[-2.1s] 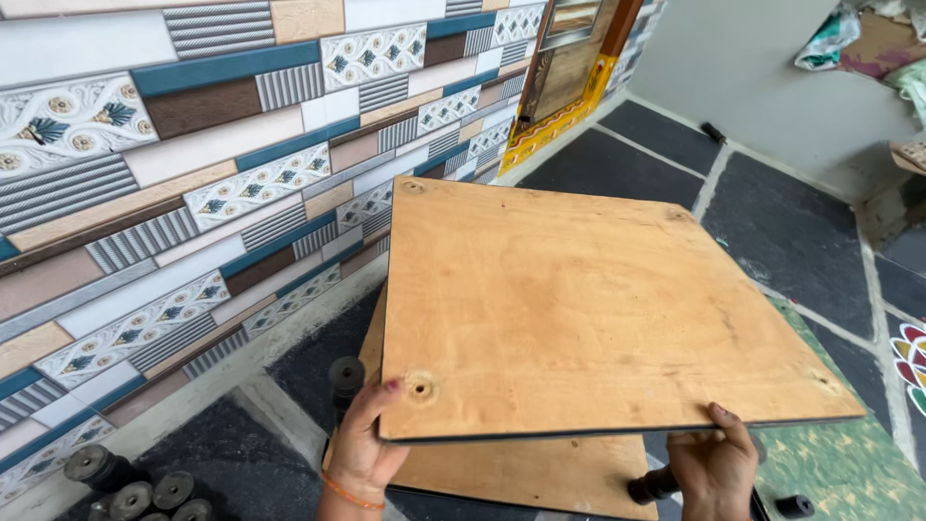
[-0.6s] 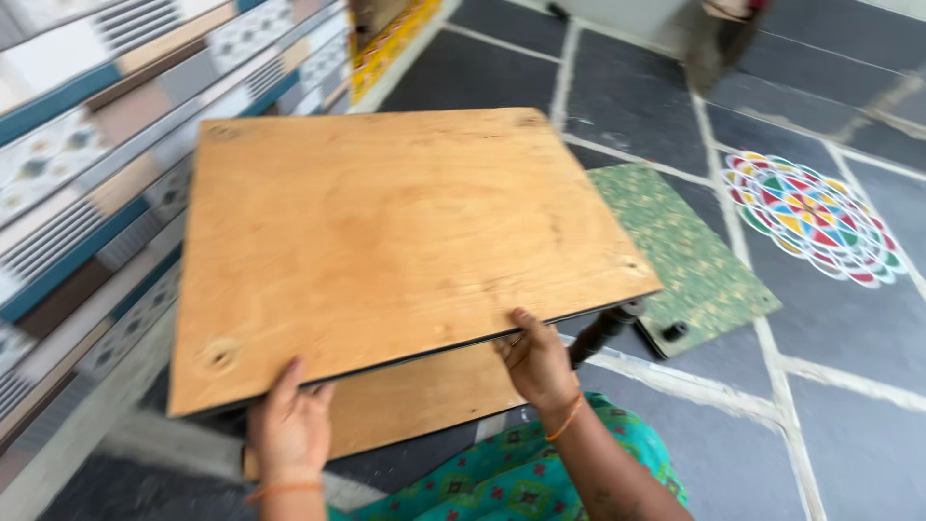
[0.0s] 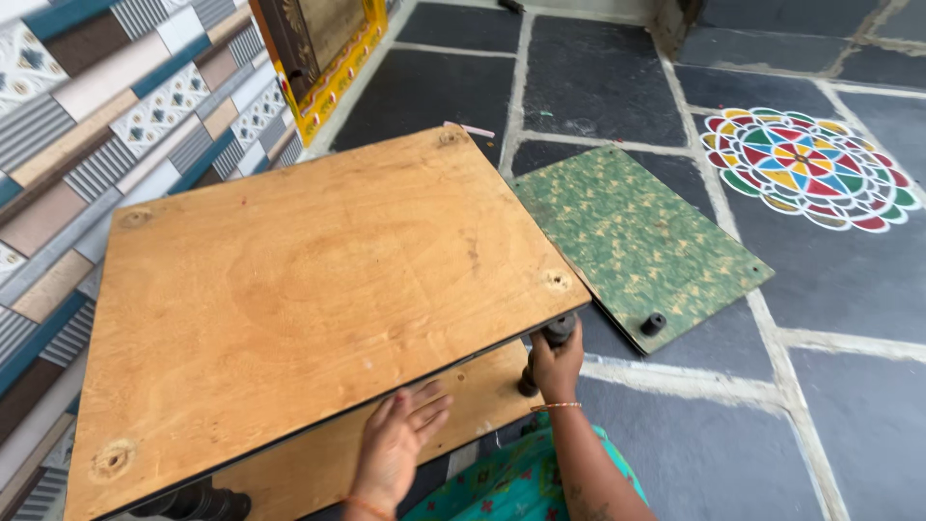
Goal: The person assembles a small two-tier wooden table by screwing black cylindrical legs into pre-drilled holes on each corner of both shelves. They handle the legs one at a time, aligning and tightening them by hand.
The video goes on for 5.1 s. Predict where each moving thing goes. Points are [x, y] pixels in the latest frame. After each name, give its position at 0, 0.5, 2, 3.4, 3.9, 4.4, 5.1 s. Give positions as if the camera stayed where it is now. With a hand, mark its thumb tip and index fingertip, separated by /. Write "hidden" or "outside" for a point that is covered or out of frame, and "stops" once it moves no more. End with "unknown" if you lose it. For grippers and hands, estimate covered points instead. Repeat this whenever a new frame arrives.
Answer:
light wooden shelf board: [326, 289] [327, 273] [282, 305] [313, 286] [309, 282] [305, 286] [284, 289]
left hand: [397, 397]/[420, 390] [402, 365]/[414, 363] [11, 502]/[62, 463] [60, 478]/[64, 427] [60, 484]/[70, 445] [63, 490]/[66, 449] outside
right hand: [532, 326]/[560, 306] [534, 322]/[551, 307] [516, 337]/[536, 309] [575, 326]/[593, 298] [563, 334]/[579, 303] [549, 309]/[545, 280] [386, 364]/[378, 355]

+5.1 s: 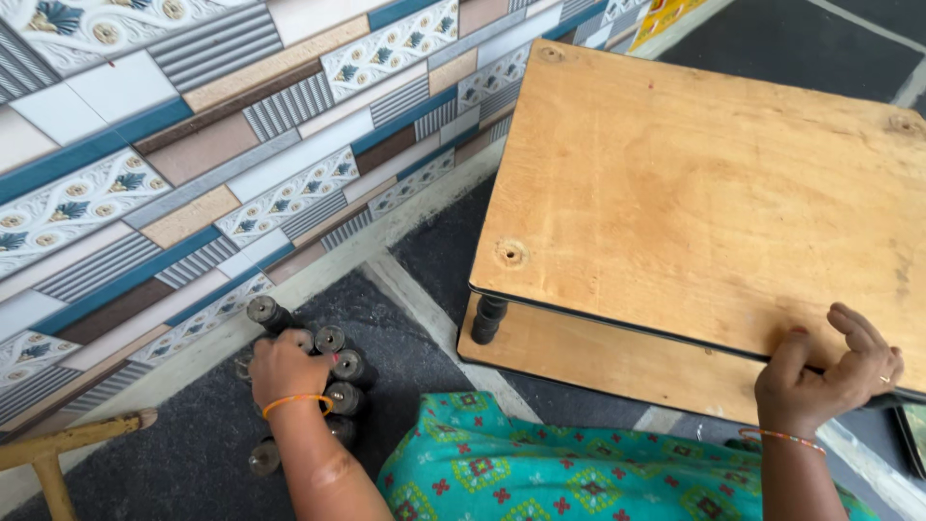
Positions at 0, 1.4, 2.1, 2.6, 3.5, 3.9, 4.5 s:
light wooden shelf board: [723, 203] [754, 229] [756, 219] [746, 225] stops
black cylindrical table leg: hidden [528, 272] [686, 232] [562, 191] [553, 159] [537, 180] [544, 195]
left hand: [334, 357]/[306, 339] [423, 334]/[402, 309] [456, 286]/[455, 280] [464, 272]/[484, 300] [471, 264]/[489, 292] [474, 266]/[493, 291] [483, 272]/[496, 297]
right hand: [814, 339]/[825, 327] [771, 356]/[793, 332] [675, 240]/[703, 197] [531, 203]/[558, 156] [522, 177]/[540, 130] [504, 208]/[514, 164] [512, 222]/[523, 180]

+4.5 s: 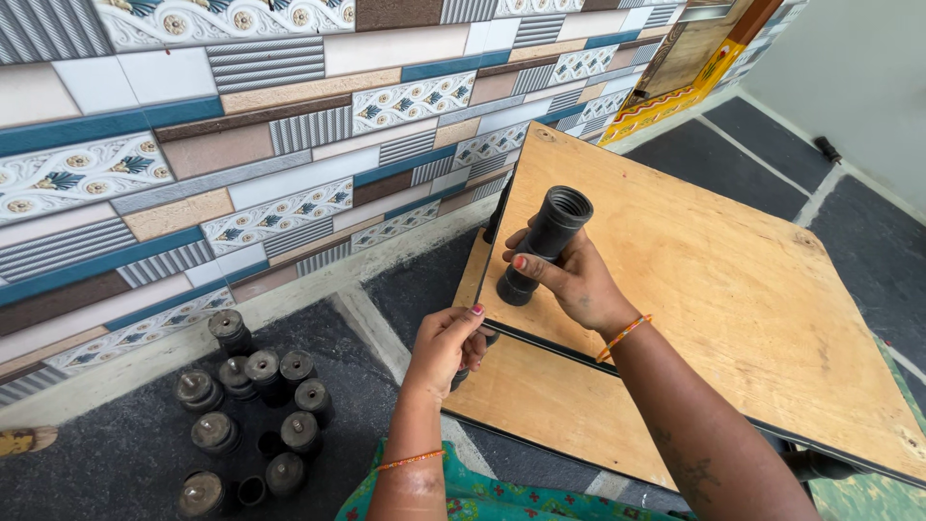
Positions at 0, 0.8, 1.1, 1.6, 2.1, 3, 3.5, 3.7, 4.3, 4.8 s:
light wooden shelf board: [697, 287] [684, 285] [689, 290] [683, 289] [686, 291] [664, 285] [669, 307] [664, 293] [670, 293] [676, 294]
black cylindrical table leg: [543, 245] [554, 221] [557, 232] [555, 255] [552, 245] [571, 258] [569, 267] [571, 258] [564, 267] [567, 280]
left hand: [477, 306]/[486, 332] [483, 299]/[495, 325] [488, 304]/[497, 333] [487, 320]/[493, 349] [480, 312]/[492, 342] [494, 326]/[505, 354] [502, 353]/[498, 368] [502, 343]/[498, 358] [496, 348]/[510, 313] [508, 348]/[508, 313]
right hand: [519, 260]/[529, 228] [533, 231]/[547, 200] [533, 241]/[547, 208] [529, 270]/[546, 236] [528, 259]/[545, 224] [542, 260]/[556, 250] [541, 274]/[559, 260] [545, 269]/[561, 250] [535, 274]/[555, 253] [539, 288]/[558, 272]

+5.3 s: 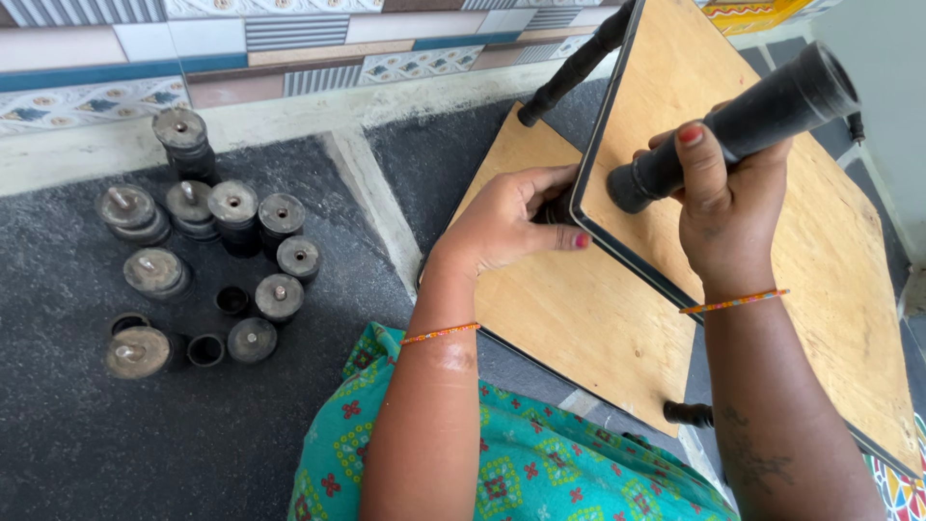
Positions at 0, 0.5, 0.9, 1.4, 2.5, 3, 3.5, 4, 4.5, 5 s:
light wooden shelf board: [796, 217] [713, 198] [707, 200] [687, 217] [662, 216] [657, 247] [662, 240] [750, 217] [766, 210] [776, 216]
black cylindrical table leg: [728, 133] [705, 141] [722, 148] [696, 163] [675, 166] [653, 176] [624, 190] [698, 119] [694, 123] [682, 142]
left hand: [586, 250]/[592, 174] [587, 225]/[580, 141] [614, 176]/[612, 159] [585, 195]/[584, 164] [570, 184]/[563, 173] [559, 199]/[559, 187] [585, 198]/[554, 153] [563, 168]/[560, 189] [558, 171]/[563, 191] [556, 174]/[560, 194]
right hand: [692, 132]/[724, 111] [731, 118]/[697, 125] [736, 127]/[708, 133] [729, 153]/[696, 158] [711, 163]/[678, 162] unknown

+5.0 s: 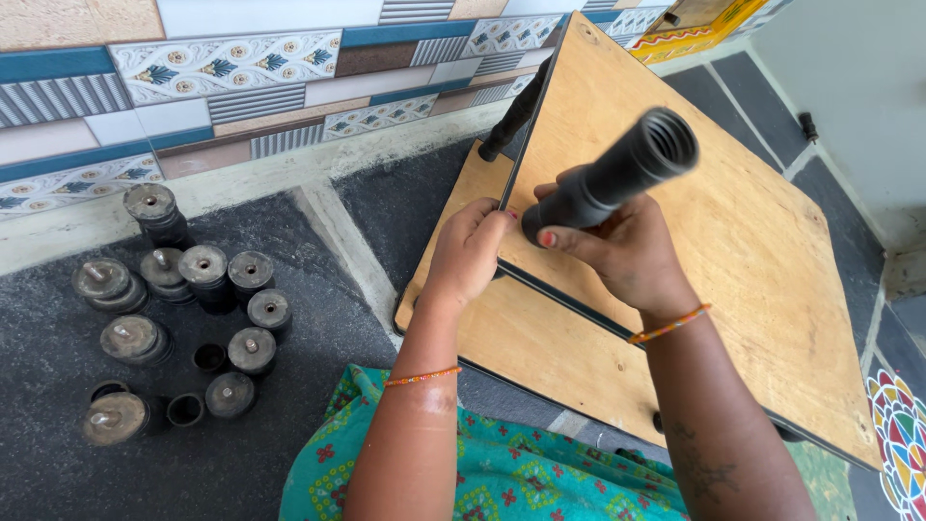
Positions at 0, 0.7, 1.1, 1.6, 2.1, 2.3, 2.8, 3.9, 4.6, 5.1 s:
light wooden shelf board: [706, 232] [707, 238] [718, 252] [718, 245] [726, 247] [750, 244] stops
black cylindrical table leg: [605, 181] [602, 170] [588, 166] [588, 164] [587, 167] [582, 162] [576, 162] stops
left hand: [504, 214]/[512, 230] [500, 211]/[489, 166] [494, 211]/[489, 166] [492, 206]/[490, 175] [493, 195]/[480, 168] [503, 186]/[484, 158] [555, 210]/[529, 173] [533, 202]/[523, 170] [526, 199]/[520, 171] [520, 193]/[515, 167]
right hand: [548, 238]/[561, 186] [529, 238]/[578, 173] [526, 238]/[574, 177] [526, 237]/[572, 163] [527, 230]/[580, 160] [523, 235]/[580, 151] [522, 228]/[575, 160] [516, 232]/[575, 150] [521, 232]/[582, 149] [513, 237]/[580, 154]

